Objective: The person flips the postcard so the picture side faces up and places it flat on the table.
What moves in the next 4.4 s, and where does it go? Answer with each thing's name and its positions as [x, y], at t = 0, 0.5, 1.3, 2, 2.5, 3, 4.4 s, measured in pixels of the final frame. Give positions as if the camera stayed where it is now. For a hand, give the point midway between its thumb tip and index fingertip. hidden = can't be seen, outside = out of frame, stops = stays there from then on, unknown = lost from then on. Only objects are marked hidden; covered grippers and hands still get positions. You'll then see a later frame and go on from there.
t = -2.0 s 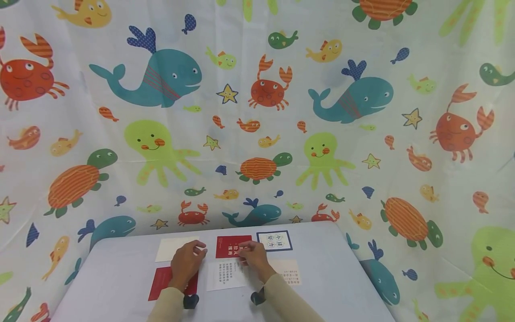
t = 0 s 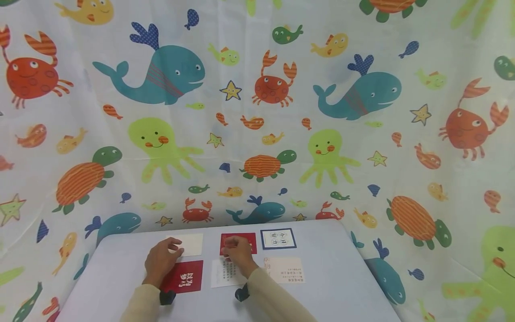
left hand: [174, 249] [167, 249] [159, 251] stops
right hand: [218, 246] [211, 246] [203, 247] [196, 249] [193, 250] [195, 248] [198, 248]

